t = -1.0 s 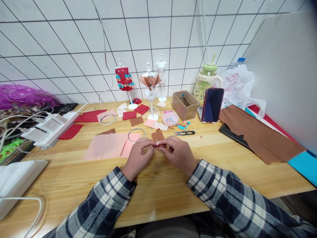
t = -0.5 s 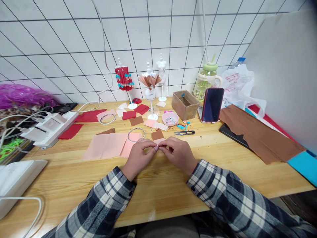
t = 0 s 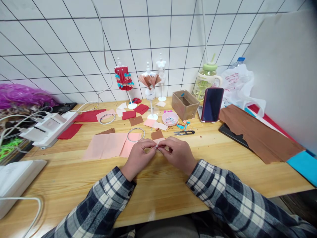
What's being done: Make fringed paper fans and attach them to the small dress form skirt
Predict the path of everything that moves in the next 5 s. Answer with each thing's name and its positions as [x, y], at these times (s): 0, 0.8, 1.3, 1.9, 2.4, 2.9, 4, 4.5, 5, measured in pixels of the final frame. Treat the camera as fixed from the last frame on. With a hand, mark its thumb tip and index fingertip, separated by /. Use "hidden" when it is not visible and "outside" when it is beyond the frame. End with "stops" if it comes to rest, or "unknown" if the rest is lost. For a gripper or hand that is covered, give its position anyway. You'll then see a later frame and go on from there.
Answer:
thin pleating stick: hidden [163, 144] [171, 130] [188, 102] hidden hidden hidden hidden hidden
left hand: [156, 147]/[160, 149] [157, 149]/[162, 151] [158, 151]/[162, 154] [157, 151]/[160, 154] [158, 152]/[160, 156] [160, 146]/[163, 140] [179, 153]/[177, 141] [178, 152]/[175, 148] [156, 141]/[160, 137]
right hand: [159, 148]/[158, 146] [164, 143]/[165, 144] [174, 131]/[174, 131] [193, 104]/[189, 102] [160, 150]/[157, 148] [169, 140]/[167, 142] [184, 128]/[183, 129] [178, 138]/[178, 139] [171, 138]/[169, 131]

